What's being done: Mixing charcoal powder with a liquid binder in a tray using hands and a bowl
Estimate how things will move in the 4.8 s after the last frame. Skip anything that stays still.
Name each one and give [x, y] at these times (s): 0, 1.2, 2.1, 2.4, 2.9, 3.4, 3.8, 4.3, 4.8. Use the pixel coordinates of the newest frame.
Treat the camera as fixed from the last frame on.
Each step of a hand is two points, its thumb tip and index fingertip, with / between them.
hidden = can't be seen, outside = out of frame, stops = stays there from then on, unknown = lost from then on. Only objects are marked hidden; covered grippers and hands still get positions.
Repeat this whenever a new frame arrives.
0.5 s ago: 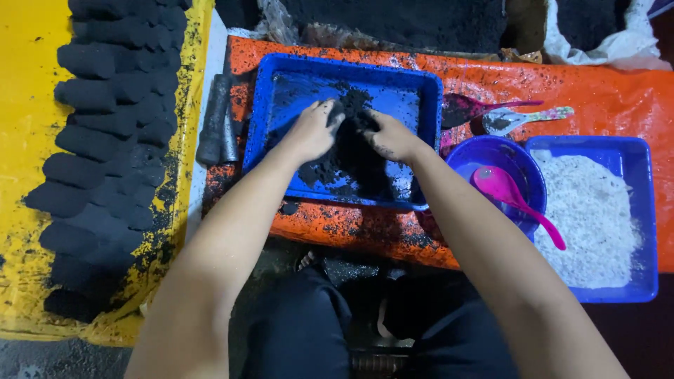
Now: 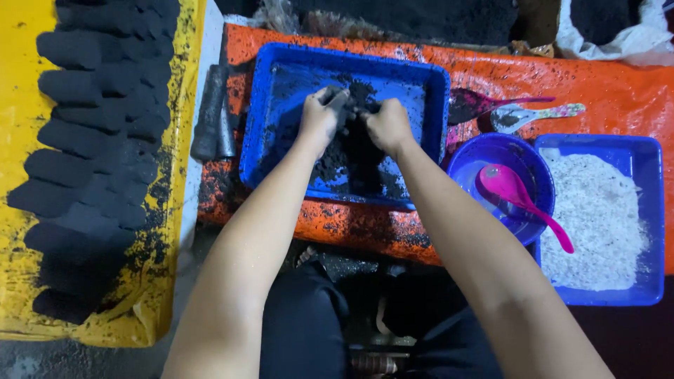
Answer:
left hand: [345, 91]/[348, 98] [346, 96]/[341, 106] [340, 116]/[330, 112] [335, 129]/[331, 125] [333, 128]/[338, 101] [345, 126]/[331, 85] [330, 105]/[324, 101] [332, 105]/[318, 98] [334, 100]/[330, 98]
right hand: [362, 115]/[364, 116] [359, 103]/[357, 110] [370, 124]/[368, 112] [357, 137]/[371, 133] [367, 121]/[364, 100] [361, 122]/[355, 86] [334, 123]/[333, 105] [347, 111]/[355, 95] [356, 91]/[348, 86]

